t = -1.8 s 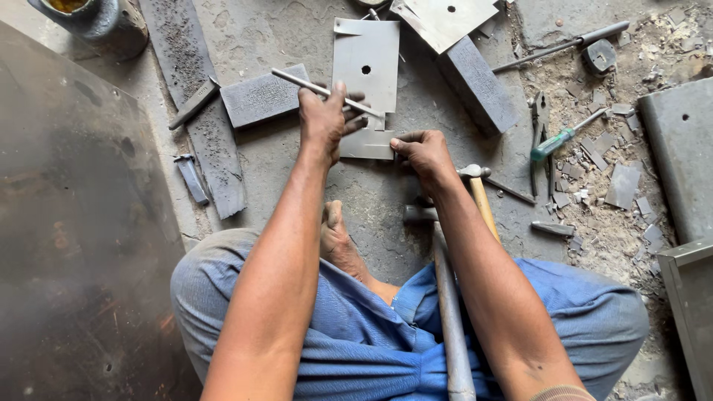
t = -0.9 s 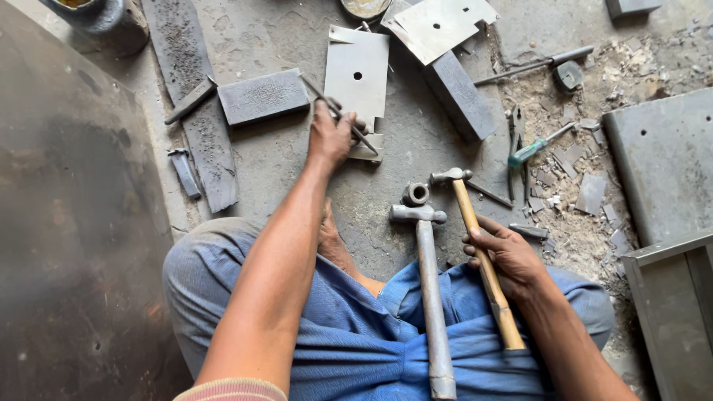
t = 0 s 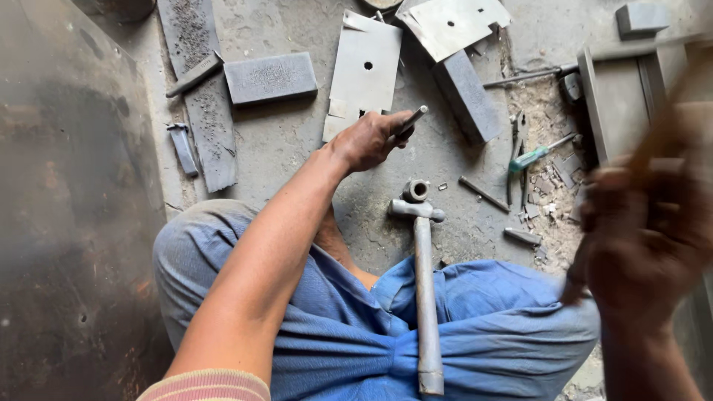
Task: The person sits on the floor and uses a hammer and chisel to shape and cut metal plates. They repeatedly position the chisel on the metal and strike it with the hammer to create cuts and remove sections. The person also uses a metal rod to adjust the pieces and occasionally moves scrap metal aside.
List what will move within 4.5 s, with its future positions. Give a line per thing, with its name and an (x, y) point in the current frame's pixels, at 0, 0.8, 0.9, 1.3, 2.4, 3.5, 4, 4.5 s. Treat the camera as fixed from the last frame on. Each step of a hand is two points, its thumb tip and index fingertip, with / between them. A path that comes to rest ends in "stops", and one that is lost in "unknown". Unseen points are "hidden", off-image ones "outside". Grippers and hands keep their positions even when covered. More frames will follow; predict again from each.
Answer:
notched metal plate with round and square holes: (363, 84) (363, 84) (363, 84) (363, 84) (376, 66) outside (297, 45) (304, 87)
small hammer with yellow wooden handle: (635, 167) (466, 171) (457, 185) (470, 187) (524, 237) (524, 237) (524, 237) (504, 231)
long thin metal punch rod: (403, 126) (379, 116) (379, 120) (378, 114) (373, 182) stops
short grey rectangular metal block: (270, 78) (270, 78) (270, 78) (270, 78) (270, 78) (279, 64) (327, 96) (346, 92)
left hand: (398, 138)/(404, 135) (398, 126)/(403, 112) (401, 122)/(396, 123) (400, 116)/(391, 119) (373, 100)/(363, 112) (188, 13)/(189, 17) (210, 49)/(209, 55) (275, 87)/(213, 77)
right hand: (571, 195)/(561, 198) (453, 182)/(458, 149) (442, 187)/(443, 156) (447, 185)/(443, 157) (428, 172)/(432, 143) (305, 105)/(301, 49) (352, 103)/(345, 88) (483, 229)/(481, 214)

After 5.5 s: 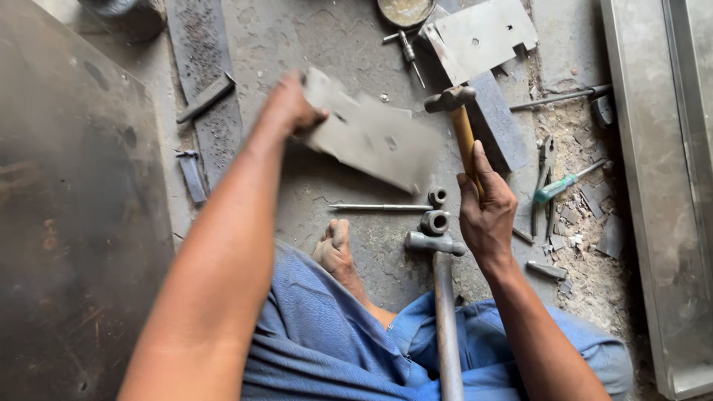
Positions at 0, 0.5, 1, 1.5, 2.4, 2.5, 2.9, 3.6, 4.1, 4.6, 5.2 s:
notched metal plate with round and square holes: (371, 134) (409, 155) (410, 155) (372, 112) (356, 121) (359, 121) (365, 120) (358, 104) (343, 115) stops
small hammer with yellow wooden handle: (475, 167) (419, 134) (436, 169) (513, 325) (505, 322) (505, 322) (505, 322) (505, 322) (505, 322) (488, 330) (499, 323)
short thick steel chisel: (206, 98) (206, 98) (206, 98) (206, 98) (206, 98) (206, 98) (206, 98) (206, 98) (211, 104) (293, 35) (431, 106)
left hand: (329, 116)/(303, 78) (361, 144)/(304, 121) (362, 147)/(326, 127) (300, 95)/(282, 81) (381, 166)/(402, 102) (382, 155)/(407, 102) (380, 154)/(405, 103) (383, 114)/(406, 79) (251, 75)/(253, 74) outside/(269, 1) (433, 113)/(429, 103)
right hand: (462, 177)/(477, 140) (417, 152)/(425, 111) (418, 166)/(422, 131) (507, 286)/(506, 260) (424, 259)/(427, 230) (409, 251)/(414, 222) (426, 248)/(432, 221) (437, 246)/(445, 221) (440, 254)/(449, 230) (481, 295)/(520, 273) (499, 284)/(496, 260)

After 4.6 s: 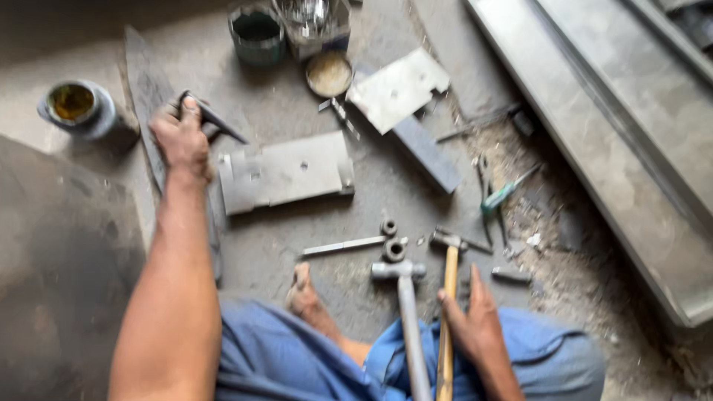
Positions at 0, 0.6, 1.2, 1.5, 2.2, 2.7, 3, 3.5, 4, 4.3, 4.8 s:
notched metal plate with round and square holes: (286, 172) (286, 172) (286, 172) (286, 172) (286, 172) (286, 172) (286, 172) (296, 160) (269, 114) (287, 182) (265, 185)
small hammer with yellow wooden handle: (448, 323) (456, 314) (421, 216) (363, 186) (369, 188) (365, 207) (413, 250) (442, 294) (441, 290) (437, 287) (433, 284)
short thick steel chisel: (214, 118) (330, 140) (337, 155) (338, 157) (324, 151) (321, 143) (304, 151) (295, 185) (222, 125) (245, 155) (325, 132)
left hand: (191, 99)/(197, 101) (345, 146)/(344, 139) (348, 162)/(348, 148) (341, 171)/(350, 144) (343, 160)/(334, 147) (335, 153)/(327, 148) (323, 137)/(321, 155) (306, 173)/(311, 186) (238, 131)/(234, 125) (251, 159)/(240, 155) (329, 130)/(319, 125)
right hand: (439, 293)/(473, 264) (449, 277)/(449, 257) (419, 214)/(435, 167) (376, 184)/(371, 139) (373, 196)/(371, 155) (368, 215)/(360, 181) (396, 219)/(399, 196) (424, 262)/(426, 239) (421, 256)/(426, 231) (417, 254)/(423, 230) (429, 244)/(423, 238)

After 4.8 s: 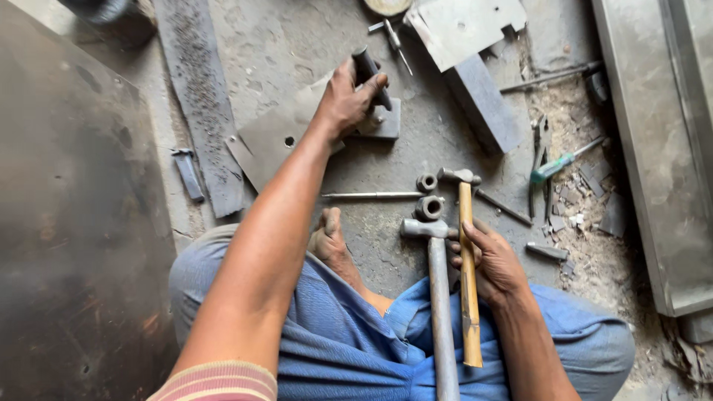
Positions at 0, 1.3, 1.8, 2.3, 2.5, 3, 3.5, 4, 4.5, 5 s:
notched metal plate with round and square holes: (303, 131) (303, 131) (303, 131) (319, 137) (313, 130) (351, 121) (340, 112) (341, 109) (343, 106) (357, 96)
small hammer with yellow wooden handle: (468, 267) (417, 161) (495, 260) (511, 284) (507, 285) (506, 276) (442, 162) (430, 157) (418, 158) (510, 276)
short thick steel chisel: (372, 78) (361, 71) (404, 184) stops
left hand: (382, 77)/(369, 69) (371, 82)/(359, 70) (412, 163)/(398, 141) (331, 156)/(318, 120) (323, 106)/(311, 116) (360, 87)/(364, 78) (354, 157)/(366, 77) (358, 144)/(364, 76) (355, 154)/(364, 77) (366, 116)/(321, 81)
right hand: (468, 225)/(458, 216) (409, 162)/(411, 128) (468, 226)/(472, 201) (486, 251)/(501, 224) (483, 250)/(501, 223) (490, 241)/(484, 213) (430, 164)/(435, 132) (420, 161)/(425, 124) (410, 162)/(411, 126) (500, 239)/(494, 224)

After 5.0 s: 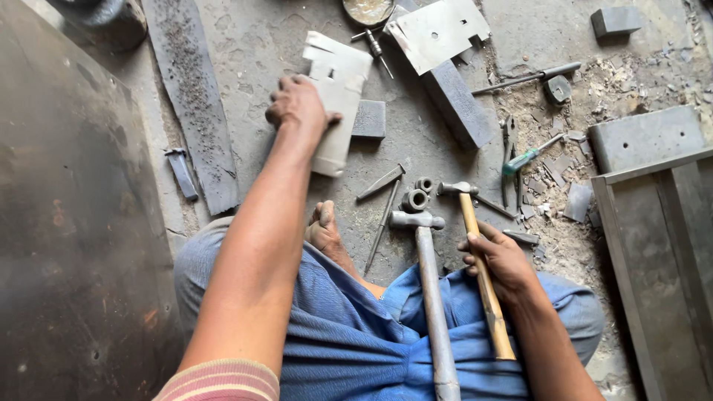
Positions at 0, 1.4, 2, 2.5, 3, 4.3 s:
notched metal plate with round and square holes: (332, 102) (332, 98) (333, 97) (293, 79) (298, 95) hidden
small hammer with yellow wooden handle: (482, 271) (376, 140) (367, 143) (493, 276) (511, 294) (563, 272)
short grey rectangular metal block: (356, 119) (356, 119) (356, 119) (356, 119) (391, 131) hidden
left hand: (342, 122)/(297, 88) (318, 118)/(300, 111) (319, 117)/(301, 107) (248, 73)/(246, 74) (377, 155)/(376, 101) unknown
right hand: (472, 236)/(466, 223) (377, 157)/(372, 125) (366, 160)/(360, 135) (464, 236)/(462, 211) (471, 245)/(486, 226) (507, 228)/(533, 207)

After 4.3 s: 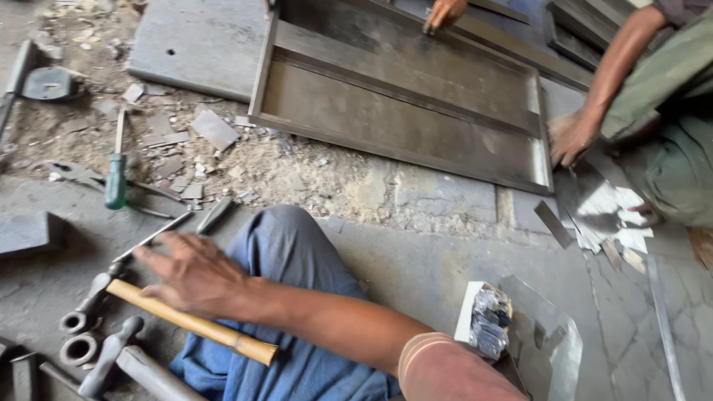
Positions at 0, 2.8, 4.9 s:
small white box of metal parts: (485, 321) (367, 246) (346, 228)
flat sheet metal strip: hidden (500, 391) outside
right hand: (142, 299)/(137, 247) (421, 280)/(430, 271) (563, 378)/(559, 366)

